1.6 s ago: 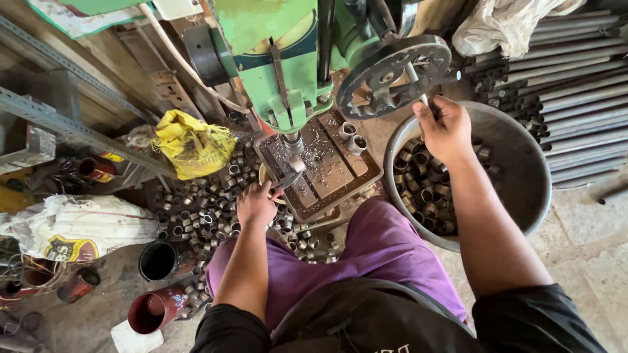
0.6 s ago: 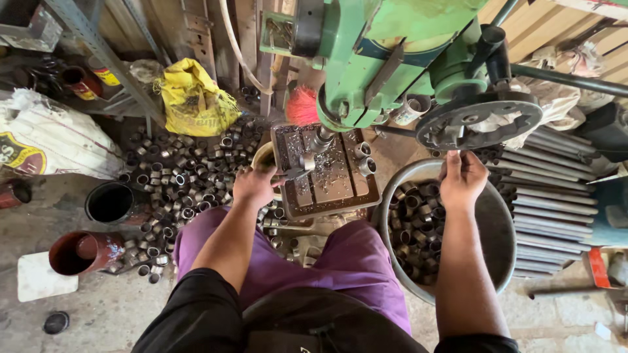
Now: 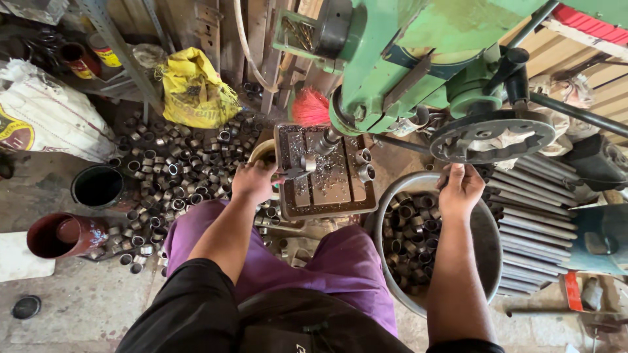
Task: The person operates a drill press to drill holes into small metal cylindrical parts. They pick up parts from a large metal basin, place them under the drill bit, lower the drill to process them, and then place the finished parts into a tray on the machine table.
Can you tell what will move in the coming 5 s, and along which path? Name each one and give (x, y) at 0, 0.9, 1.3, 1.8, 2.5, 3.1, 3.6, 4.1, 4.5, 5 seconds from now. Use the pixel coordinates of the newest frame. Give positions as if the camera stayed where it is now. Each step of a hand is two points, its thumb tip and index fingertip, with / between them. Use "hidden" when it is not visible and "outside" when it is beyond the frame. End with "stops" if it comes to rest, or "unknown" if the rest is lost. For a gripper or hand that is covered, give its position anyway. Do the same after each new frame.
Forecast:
red-handled pliers: (290, 174) (293, 173) (290, 173) (290, 171) (291, 171) (288, 170) (251, 168) (227, 177) (252, 188) (303, 209)
drill press feed lever with black knobs: (458, 162) (547, 102) (545, 177) (476, 164) (456, 154) (493, 157) stops
short steel sleeve: (309, 163) (310, 163) (308, 164) (308, 163) (310, 162) (307, 158) (274, 157) hidden hidden hidden
short steel sleeve: hidden hidden hidden hidden hidden hidden hidden hidden (425, 239) (373, 213)
left hand: (284, 179)/(273, 170) (284, 178)/(277, 172) (281, 180)/(272, 173) (279, 177)/(271, 169) (283, 177)/(272, 168) (278, 178)/(271, 166) (230, 186)/(238, 171) (221, 193)/(205, 184) (233, 210)/(240, 195) (277, 210)/(285, 208)
right hand: (459, 161)/(446, 171) (521, 85)/(508, 74) (556, 140)/(515, 132) (466, 180)/(463, 171) (445, 162)/(449, 168) (518, 176)/(591, 161) (475, 233)/(478, 228) (415, 247)/(422, 239) (421, 237)/(426, 233) (387, 206)/(378, 206)

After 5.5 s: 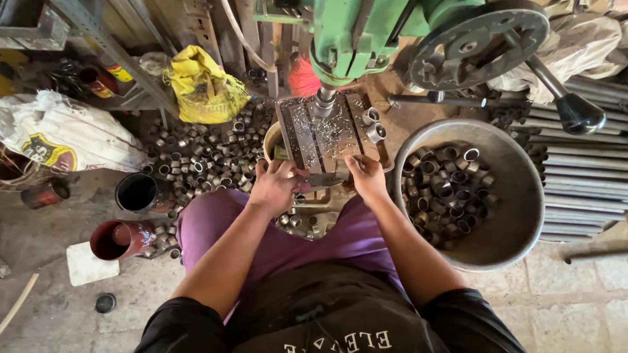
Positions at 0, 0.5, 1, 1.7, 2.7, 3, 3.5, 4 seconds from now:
red-handled pliers: (314, 180) (299, 158) (297, 150) stops
drill press feed lever with black knobs: (543, 76) (543, 76) (508, 105) (478, 105) (480, 102) (478, 95) (475, 95) (470, 101)
short steel sleeve: (344, 173) (314, 144) (312, 137) stops
left hand: (291, 190)/(301, 184) (283, 166)/(281, 155) (289, 158)/(281, 151) (289, 158)/(280, 150) (290, 156)/(282, 148) (290, 156)/(280, 148) (289, 157)/(278, 152) (289, 158)/(278, 153)
right hand: (347, 158)/(347, 165) (423, 148)/(433, 133) (499, 125)/(508, 105) (460, 115)/(458, 124) (464, 110)/(464, 128) (464, 104)/(462, 116) (465, 105)/(464, 129) (463, 105)/(458, 122)

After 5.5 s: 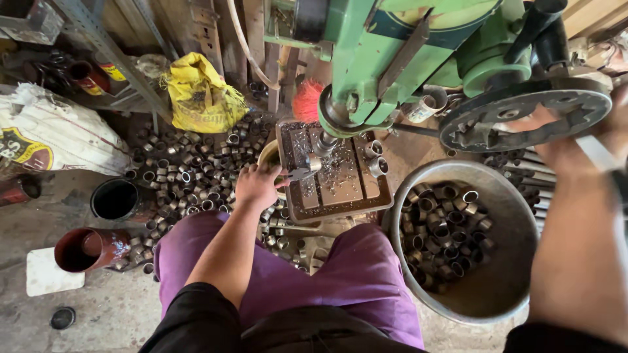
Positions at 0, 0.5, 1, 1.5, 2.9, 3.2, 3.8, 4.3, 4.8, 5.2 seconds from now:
red-handled pliers: (297, 175) (297, 175) (299, 172) (296, 173) (221, 192) (248, 172) (329, 213) (325, 210) (310, 191) (300, 173)
drill press feed lever with black knobs: (594, 152) (494, 153) (475, 138) (460, 128) (460, 128) (460, 128) (460, 128) (460, 128) (460, 128) (570, 135)
short steel sleeve: hidden hidden hidden hidden (469, 204) (455, 205) (372, 204) (361, 204) (329, 180) (317, 162)
left hand: (288, 180)/(277, 172) (288, 180)/(277, 172) (290, 179)/(279, 172) (284, 179)/(276, 174) (222, 213)/(209, 195) (234, 199)/(240, 184) (304, 222)/(317, 210) (305, 216)/(313, 208) (294, 194)/(285, 187) (291, 181)/(282, 171)
right hand: (547, 94)/(526, 110) (497, 166)/(490, 154) (472, 153)/(469, 159) (546, 185)/outside (485, 199)/(478, 197) (464, 208)/(470, 207) (378, 207)/(381, 194) (368, 203)/(369, 192) (394, 196)/(396, 184) (590, 177)/(598, 171)

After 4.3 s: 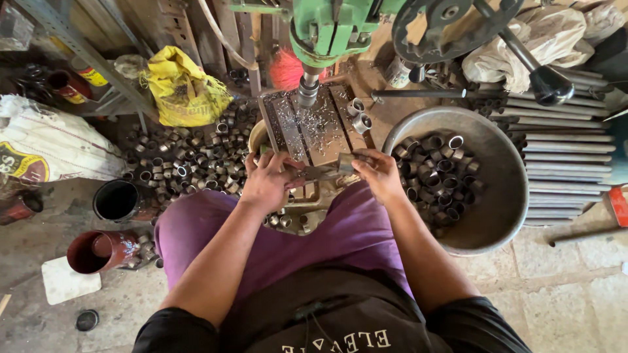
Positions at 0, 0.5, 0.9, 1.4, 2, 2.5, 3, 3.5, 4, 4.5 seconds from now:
red-handled pliers: (312, 174) (296, 160) (284, 144) stops
drill press feed lever with black knobs: (515, 47) (515, 47) (532, 66) (481, 82) (468, 80) (461, 81) (459, 84) (455, 87) stops
short steel sleeve: (346, 164) (314, 147) (299, 131) stops
left hand: (293, 181)/(300, 173) (281, 164)/(271, 159) (276, 153)/(266, 145) (272, 155)/(265, 144) (276, 155)/(267, 147) (277, 155)/(265, 147) (277, 155)/(266, 148) (275, 157)/(267, 151) (274, 159)/(264, 151) (268, 164)/(264, 151)
right hand: (354, 163)/(353, 153) (376, 148)/(375, 136) (548, 88)/(555, 81) (479, 96)/(469, 91) (455, 96)/(454, 98) (451, 93)/(451, 109) (452, 94)/(451, 110) (450, 92)/(447, 106) (452, 94)/(448, 103) (451, 98)/(443, 102)

